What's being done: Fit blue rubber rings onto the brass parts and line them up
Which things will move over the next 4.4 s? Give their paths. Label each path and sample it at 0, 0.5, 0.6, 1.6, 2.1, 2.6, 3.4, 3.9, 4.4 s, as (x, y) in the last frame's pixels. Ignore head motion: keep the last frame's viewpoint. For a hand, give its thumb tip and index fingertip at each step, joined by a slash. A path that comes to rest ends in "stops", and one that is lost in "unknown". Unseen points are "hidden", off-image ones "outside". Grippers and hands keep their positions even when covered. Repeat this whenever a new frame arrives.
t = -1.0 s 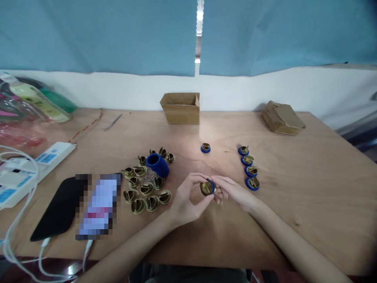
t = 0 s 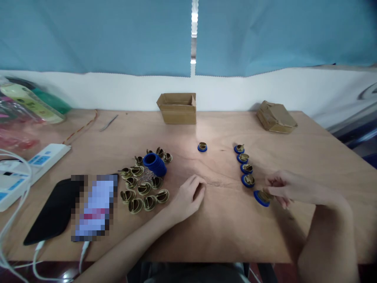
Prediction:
brass part: (163, 196) (163, 196) (163, 196) (163, 196) (163, 196) (163, 196) (174, 192) (204, 180) (199, 185)
blue rubber ring: (150, 159) (150, 159) (150, 159) (151, 158) (151, 158) (160, 190) (175, 191) (204, 179) (200, 184)
left hand: (203, 188)/(207, 189) (203, 191)/(208, 192) (203, 190)/(208, 193) (160, 173)/(163, 159) (157, 163)/(150, 150) (161, 198)/(158, 181) (166, 194)/(173, 192) (201, 185)/(207, 178) (194, 185)/(203, 182)
right hand: (261, 191)/(276, 197) (253, 191)/(267, 196) (252, 191)/(266, 196) (200, 191)/(206, 197) (201, 193)/(206, 197) (201, 193)/(206, 197) (197, 190)/(202, 196) (207, 181)/(200, 181) (201, 190)/(197, 190)

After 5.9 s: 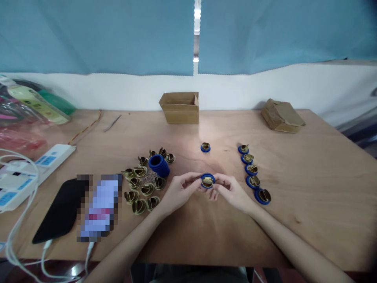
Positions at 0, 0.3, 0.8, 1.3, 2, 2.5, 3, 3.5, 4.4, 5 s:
brass part: (207, 182) (208, 182) (207, 183) (207, 187) (206, 179) (206, 185) (238, 148) (243, 139) (241, 140) (239, 141)
blue rubber ring: (207, 180) (208, 180) (206, 180) (207, 186) (205, 179) (205, 185) (236, 149) (241, 141) (241, 142) (238, 143)
left hand: (202, 180)/(207, 176) (203, 181)/(207, 178) (201, 181)/(203, 180) (203, 185)/(202, 187) (205, 186)/(204, 174) (206, 190)/(207, 179) (204, 188)/(208, 188) (204, 189)/(208, 190) stops
right hand: (210, 186)/(207, 187) (211, 183)/(209, 186) (212, 181)/(209, 183) (210, 185)/(210, 190) (210, 182)/(206, 179) (211, 186)/(208, 184) (241, 146)/(239, 147) (245, 135)/(244, 137) (247, 138)/(246, 140) (240, 140)/(238, 140)

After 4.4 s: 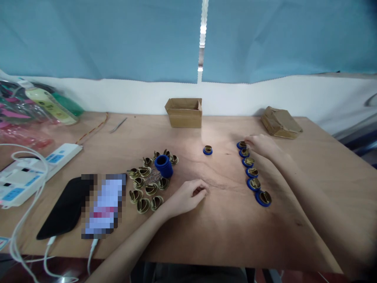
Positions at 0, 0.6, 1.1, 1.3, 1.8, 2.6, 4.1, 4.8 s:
brass part: (157, 203) (157, 203) (157, 203) (157, 203) (153, 204) (170, 200) (213, 179) (209, 182)
blue rubber ring: (161, 161) (161, 161) (163, 160) (161, 161) (154, 202) (171, 200) (212, 179) (209, 181)
left hand: (206, 191)/(210, 193) (206, 191)/(213, 192) (167, 166)/(164, 152) (165, 164)/(162, 152) (157, 207)/(154, 196) (168, 205)/(171, 203) (207, 182)/(207, 175) (204, 181)/(206, 178)
right hand: (248, 142)/(247, 145) (241, 143)/(239, 143) (203, 192)/(197, 184) (204, 189)/(199, 183) (203, 189)/(199, 185) (205, 189)/(200, 188) (215, 182)/(211, 175) (214, 182)/(208, 180)

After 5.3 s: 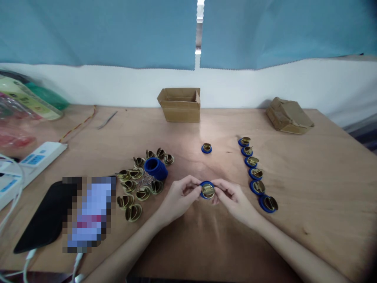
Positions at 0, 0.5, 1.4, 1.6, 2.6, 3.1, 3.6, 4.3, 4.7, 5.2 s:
brass part: (207, 190) (209, 183) (208, 188) (216, 180) (269, 222) (273, 224) stops
blue rubber ring: (207, 189) (208, 184) (208, 188) (215, 181) (267, 222) (270, 223) stops
blue rubber ring: (151, 164) (151, 164) (151, 164) (151, 164) (151, 164) (151, 164) (151, 163) (149, 186) (158, 185) (161, 187)
left hand: (204, 187)/(205, 188) (209, 189)/(209, 182) (206, 192)/(208, 182) (201, 188)/(207, 182) (203, 194)/(209, 191) (198, 199)/(207, 196) (155, 167)/(154, 153) (150, 190)/(146, 186) (155, 189)/(156, 188) (159, 189)/(161, 185)
right hand: (212, 188)/(205, 189) (213, 186)/(207, 179) (213, 188)/(212, 191) (220, 181)/(218, 182) (279, 226)/(281, 233) (284, 228)/(279, 224) (207, 202)/(209, 208) (202, 202)/(207, 208) stops

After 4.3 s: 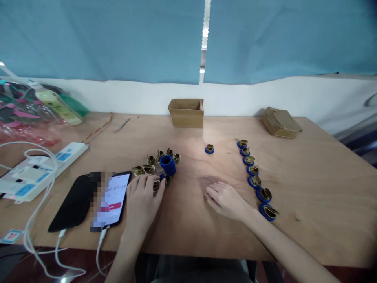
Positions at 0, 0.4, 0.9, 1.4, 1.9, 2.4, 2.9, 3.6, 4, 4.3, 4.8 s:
brass part: (166, 181) (167, 182) (168, 182) (169, 183) (204, 202) (207, 183) (204, 183) (209, 179) (211, 182) stops
blue rubber ring: (161, 178) (168, 178) (171, 179) (171, 180) (206, 201) (207, 184) (204, 184) (209, 178) (211, 180) stops
left hand: (163, 181)/(159, 178) (167, 181)/(166, 181) (170, 181)/(171, 178) (173, 181)/(172, 176) (205, 205)/(207, 197) (209, 188)/(208, 177) (205, 188)/(206, 178) (209, 177)/(212, 177) (208, 178)/(213, 178) (209, 179)/(213, 181) (212, 182)/(216, 179)

